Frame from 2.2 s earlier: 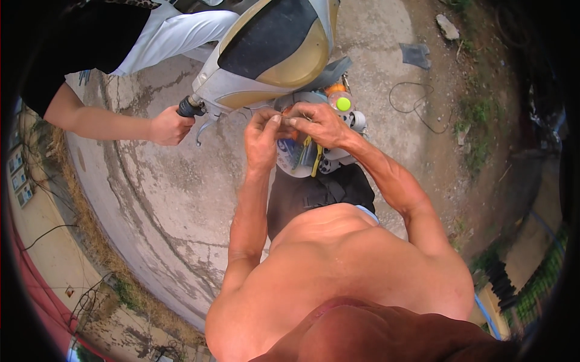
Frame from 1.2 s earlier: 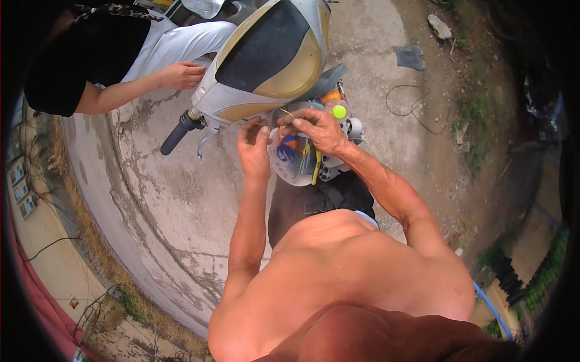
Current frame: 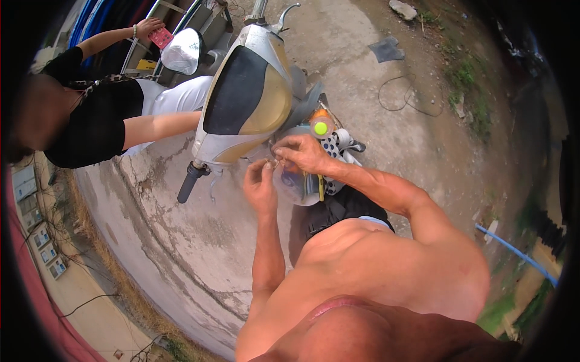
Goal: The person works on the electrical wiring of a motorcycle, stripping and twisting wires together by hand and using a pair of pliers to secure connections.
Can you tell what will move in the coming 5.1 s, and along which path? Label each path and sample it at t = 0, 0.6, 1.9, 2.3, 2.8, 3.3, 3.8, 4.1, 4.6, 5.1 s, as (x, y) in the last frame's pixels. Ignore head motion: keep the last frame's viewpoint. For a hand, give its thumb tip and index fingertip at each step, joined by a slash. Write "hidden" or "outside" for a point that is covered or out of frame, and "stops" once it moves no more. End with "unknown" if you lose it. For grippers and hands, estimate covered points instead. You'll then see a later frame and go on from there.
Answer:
short piece of thin wire: hidden (279, 153) hidden hidden hidden (279, 162) (270, 158) (274, 161) (284, 172) (284, 171)
left hand: (267, 165)/(265, 161) (272, 155)/(272, 155) (275, 158)/(274, 158) (267, 162)/(266, 163) (276, 159)/(275, 158) (270, 166)/(269, 163) (274, 171)/(275, 167) (274, 168)/(273, 162) (279, 176)/(279, 174) (254, 177)/(256, 176)
right hand: (278, 151)/(275, 152) (282, 152)/(277, 147) (282, 156)/(279, 151) (281, 162)/(276, 155) (289, 156)/(285, 150) (283, 168)/(283, 162) (280, 162)/(280, 156) (282, 166)/(281, 161) (284, 175)/(290, 168) (293, 177)/(290, 170)

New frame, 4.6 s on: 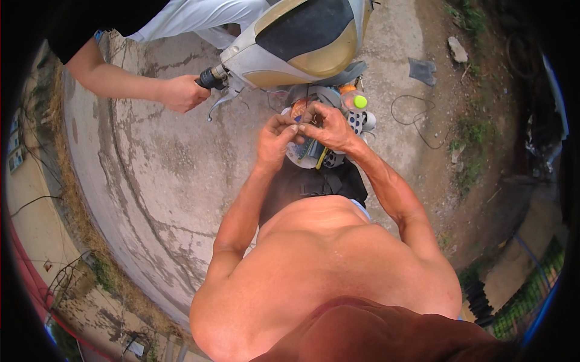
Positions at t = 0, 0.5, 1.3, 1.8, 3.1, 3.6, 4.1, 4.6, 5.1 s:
yellow and green pliers: (318, 152) (318, 152) (318, 152) (318, 152) (264, 152) (250, 146) (257, 156) (258, 136) (261, 137)
left hand: (293, 125)/(294, 124) (260, 115)/(261, 115) (285, 129)/(282, 138) (274, 120)/(275, 123) (263, 159)/(266, 154) (265, 160)/(257, 149) (263, 166)/(264, 155) (273, 160)/(266, 147) (274, 152)/(266, 147)
right hand: (302, 126)/(311, 123) (307, 133)/(307, 124) (290, 124)/(270, 113) (279, 108)/(282, 107) (271, 107)/(278, 109) (268, 109)/(276, 109) (267, 115)/(279, 115) stops

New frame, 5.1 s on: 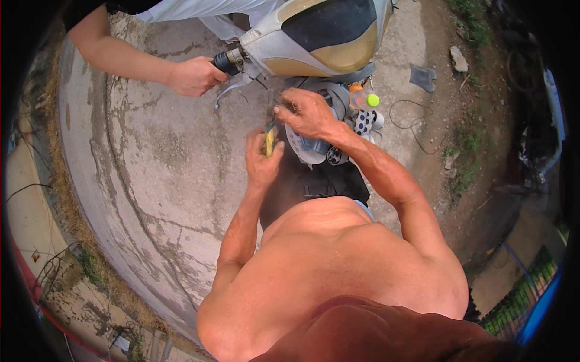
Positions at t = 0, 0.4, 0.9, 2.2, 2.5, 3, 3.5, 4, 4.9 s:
yellow and green pliers: (270, 129) (272, 127) (271, 124) (274, 124) (269, 128) (254, 139) (326, 140) (328, 147) (328, 147)
left hand: (281, 145)/(274, 139) (278, 148)/(273, 141) (279, 144)/(279, 134) (276, 147)/(281, 130) (274, 153)/(276, 136) (255, 160)/(255, 147) (323, 148)/(326, 132) (285, 106)/(284, 98) (289, 97)/(288, 93)
right hand: (279, 110)/(289, 107) (284, 109)/(285, 106) (284, 106)/(286, 109) (284, 101)/(293, 108) (282, 108)/(295, 110) (291, 102)/(294, 104) (296, 106)/(283, 100) (291, 104)/(282, 101) (305, 92)/(300, 93)

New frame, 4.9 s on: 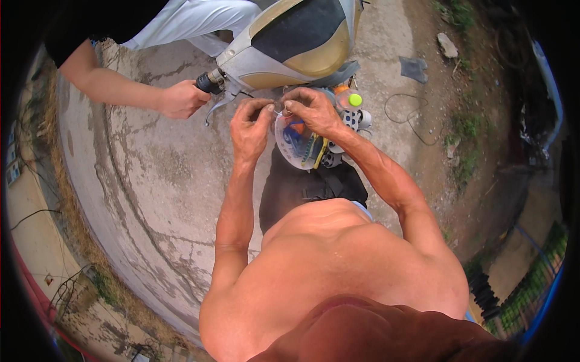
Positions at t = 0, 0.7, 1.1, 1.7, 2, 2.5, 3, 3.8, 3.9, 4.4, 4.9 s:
black scooter cable: (248, 95) (248, 95) (248, 96) (248, 96) (249, 95) (250, 95) (253, 94) (265, 101) (269, 105) (253, 96) (253, 96)
left hand: (271, 108)/(270, 104) (270, 108)/(272, 104) (276, 113)/(276, 107) (267, 109)/(267, 104) (267, 110)/(269, 102) (268, 106)/(272, 98) (269, 105)/(275, 97) (262, 110)/(260, 94) (266, 108)/(269, 94) (266, 110)/(267, 102) (265, 111)/(267, 104)
right hand: (286, 101)/(282, 102) (282, 101)/(282, 101) (278, 100)/(279, 98) (275, 112)/(276, 107) (275, 108)/(276, 107) (277, 106)/(280, 106) (279, 105)/(280, 100) (282, 109)/(285, 100) (282, 111)/(285, 102) stops

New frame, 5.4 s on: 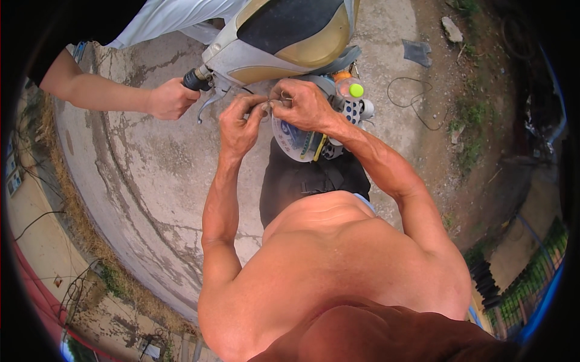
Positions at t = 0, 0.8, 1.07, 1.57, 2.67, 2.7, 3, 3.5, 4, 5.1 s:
short piece of thin wire: (281, 100) (283, 103) (283, 104) (285, 103) (293, 102) (293, 102) (296, 102) (288, 109) (292, 108) (287, 109)
left hand: (262, 104)/(263, 99) (263, 109)/(261, 101) (262, 105)/(267, 112) (267, 104)/(267, 104) (283, 105)/(281, 97) (283, 105)/(282, 97) (285, 104)/(287, 98) (273, 109)/(275, 108) (274, 111)/(273, 108) (285, 118)/(274, 112)
right hand: (274, 107)/(277, 97) (276, 110)/(278, 100) (277, 111)/(279, 102) (279, 110)/(282, 102) (294, 107)/(295, 99) (294, 107)/(295, 99) (297, 107)/(299, 98) (290, 113)/(292, 105) stops

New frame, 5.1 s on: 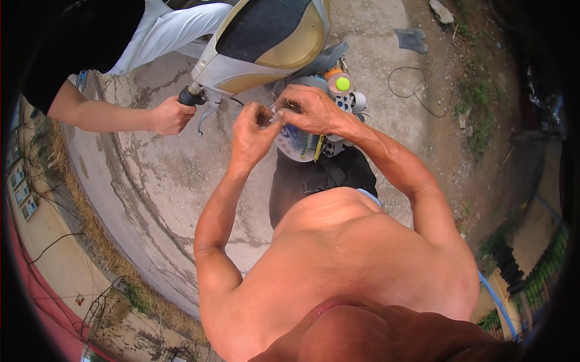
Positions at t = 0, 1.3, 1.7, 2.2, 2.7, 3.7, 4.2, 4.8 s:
short piece of thin wire: (277, 112) (278, 114) (281, 112) (307, 111) (390, 159) (456, 96) hidden hidden
left hand: (278, 121)/(267, 117) (277, 125)/(271, 115) (276, 119)/(273, 118) (267, 126)/(266, 121) (259, 131)/(255, 119) (414, 94)/(409, 91) (363, 45)/(360, 48) (326, 39)/(317, 37)
right hand: (284, 114)/(282, 106) (288, 117)/(283, 110) (290, 118)/(285, 110) (322, 116)/(316, 108) (386, 158)/(382, 157) (456, 95)/(451, 93) (399, 56)/(396, 57) (383, 70)/(379, 71)

